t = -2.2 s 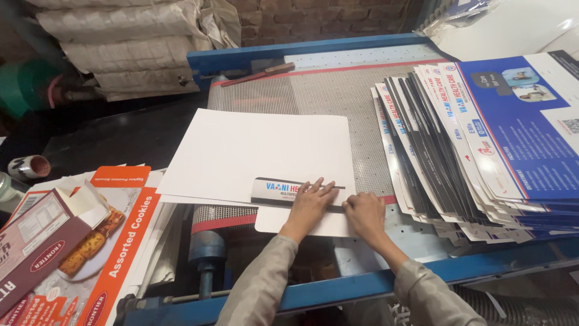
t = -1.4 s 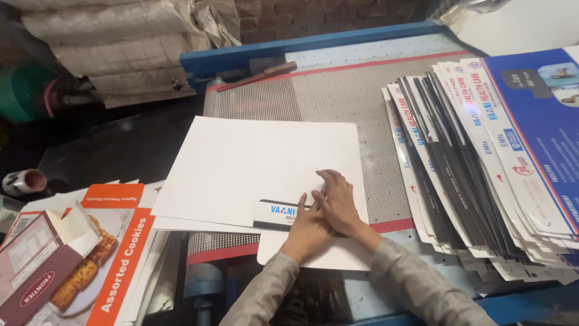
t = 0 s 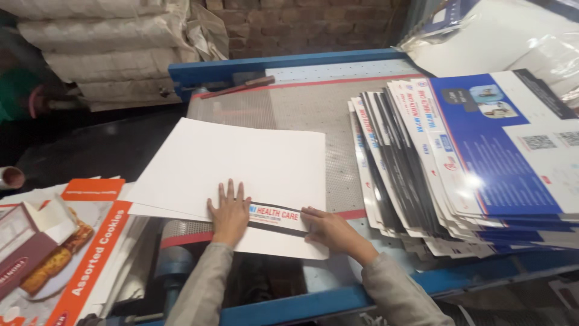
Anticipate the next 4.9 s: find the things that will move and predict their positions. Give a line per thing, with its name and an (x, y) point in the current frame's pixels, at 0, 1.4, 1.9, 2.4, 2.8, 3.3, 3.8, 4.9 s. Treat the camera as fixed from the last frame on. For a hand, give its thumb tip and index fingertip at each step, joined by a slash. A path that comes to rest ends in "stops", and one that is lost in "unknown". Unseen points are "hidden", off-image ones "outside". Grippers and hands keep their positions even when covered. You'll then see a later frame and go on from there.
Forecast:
blue and white printed folder sheet: (237, 177) (297, 116) (362, 134) (442, 157) stops
left hand: (250, 198)/(241, 182) (227, 185)/(188, 167) (264, 210)/(240, 177) (308, 268)/(306, 221) (310, 263)/(309, 222) (313, 257)/(310, 226) (311, 239)/(313, 231) (310, 224)/(306, 225)
right hand: (305, 238)/(302, 214) (457, 148)/(449, 145) unknown

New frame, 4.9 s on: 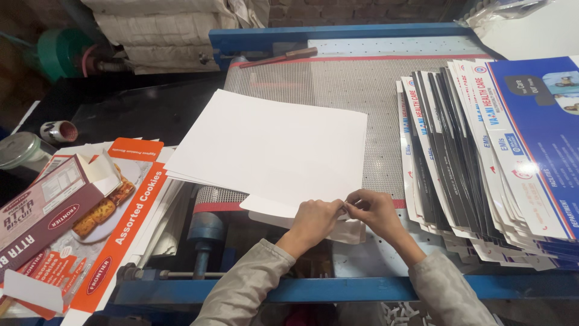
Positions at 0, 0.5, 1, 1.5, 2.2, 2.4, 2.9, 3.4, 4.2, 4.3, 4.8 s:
left hand: (345, 210)/(339, 209) (341, 205)/(339, 204) (341, 202)/(338, 201) (342, 209)/(340, 205) (340, 204)/(332, 202) (343, 208)/(334, 206) (340, 204)/(331, 195) (320, 197)/(328, 188) (322, 195)/(326, 176) (322, 194)/(325, 180) (342, 186)/(327, 166)
right hand: (348, 207)/(347, 202) (352, 200)/(349, 195) (346, 200)/(344, 193) (341, 202)/(345, 198) (506, 310)/(511, 303) (373, 237)/(370, 227) (346, 208)/(349, 205) (355, 202)/(358, 206) (305, 186)/(304, 166) (312, 167)/(319, 144) (333, 165)/(332, 142)

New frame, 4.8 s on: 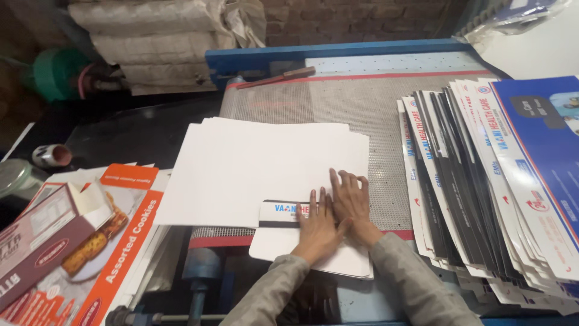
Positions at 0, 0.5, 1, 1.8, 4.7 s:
blue and white printed folder sheet: (269, 177) (258, 187) (252, 201) (255, 203) outside
left hand: (347, 219)/(330, 195) (272, 196)/(261, 178) (325, 220)/(324, 216) (326, 221)/(317, 231) (326, 300)/(334, 236)
right hand: (337, 194)/(335, 169) (337, 231)/(335, 203) (338, 221)/(335, 214) (326, 235)/(330, 229) outside

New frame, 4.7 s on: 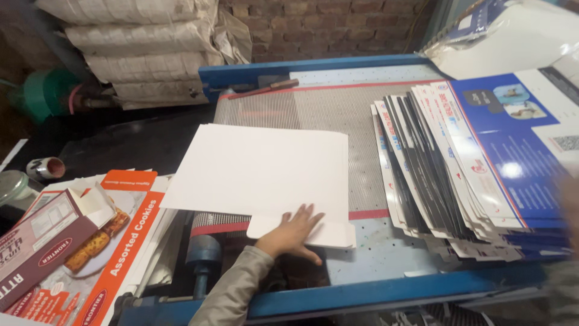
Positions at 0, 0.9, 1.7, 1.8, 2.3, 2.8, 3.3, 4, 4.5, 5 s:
blue and white printed folder sheet: (267, 177) (269, 169) (270, 165) (269, 166) (258, 160) (253, 157) (252, 157) (245, 167) (248, 168) (273, 176)
stack of white folder blanks: (307, 226) (307, 226) (307, 226) (307, 226) (307, 226) (307, 226) (307, 226) (291, 228) (295, 227) (275, 188)
left hand: (317, 267)/(320, 213) (332, 246)/(324, 217) (337, 221)/(322, 202) (342, 230)/(331, 212) (322, 197)/(321, 201) (319, 182)/(315, 186) (321, 183)/(313, 190) (245, 195)/(230, 202) (241, 205)/(231, 212) (262, 221)/(253, 210)
right hand: (538, 133)/(569, 107) (352, 237)/(334, 215) (349, 224)/(338, 211) (349, 218)/(342, 212) (337, 195)/(332, 181) (326, 191)/(330, 181) (327, 190)/(332, 185) (330, 226)/(329, 206) (339, 195)/(344, 189) (352, 244)/(341, 205)

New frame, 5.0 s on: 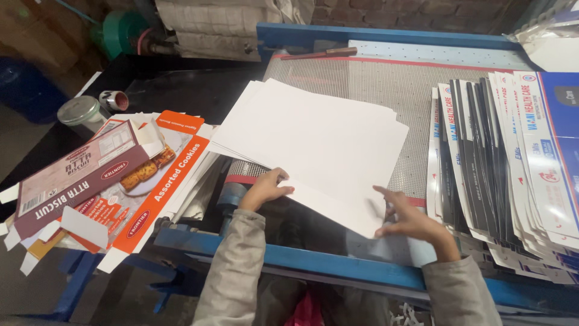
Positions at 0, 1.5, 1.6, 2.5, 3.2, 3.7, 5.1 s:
blue and white printed folder sheet: (312, 147) (301, 133) (300, 133) (297, 124) stops
stack of white folder blanks: (312, 158) (294, 145) (294, 146) (268, 173) stops
left hand: (293, 189)/(286, 177) (326, 191)/(317, 177) (330, 188)/(320, 174) (363, 175)/(361, 164) (356, 171)/(352, 171) (354, 171)/(351, 171) (356, 169)/(358, 166)
right hand: (378, 231)/(376, 190) (358, 192)/(354, 171) (359, 184)/(357, 168) (371, 173)/(371, 169) (363, 169)/(361, 165) (361, 169)/(360, 166) (367, 167)/(371, 165)

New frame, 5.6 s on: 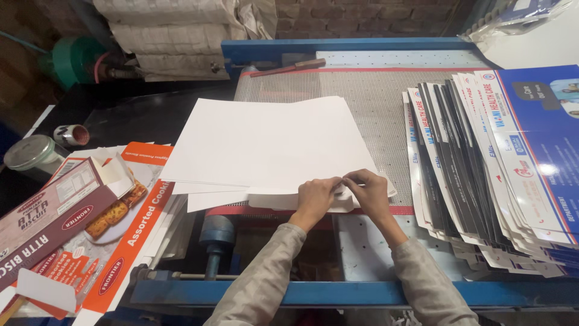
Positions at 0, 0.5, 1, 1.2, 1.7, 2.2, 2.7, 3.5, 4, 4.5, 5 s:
left hand: (336, 185)/(340, 182) (335, 185)/(339, 180) (338, 183)/(338, 182) (337, 183)/(333, 183) (336, 184)/(333, 184) (338, 177)/(337, 175) (313, 172)/(298, 151) (311, 174)/(303, 154) (322, 174)/(322, 159) (324, 180)/(323, 154) (325, 180)/(326, 162)
right hand: (345, 180)/(347, 176) (345, 181)/(346, 177) (349, 182)/(356, 182) (424, 228)/(430, 224) (370, 213)/(369, 207) (341, 187)/(342, 183) (354, 184)/(356, 187) (317, 158)/(324, 136) (325, 169)/(320, 150) (315, 159)/(316, 137) (315, 156)/(316, 136)

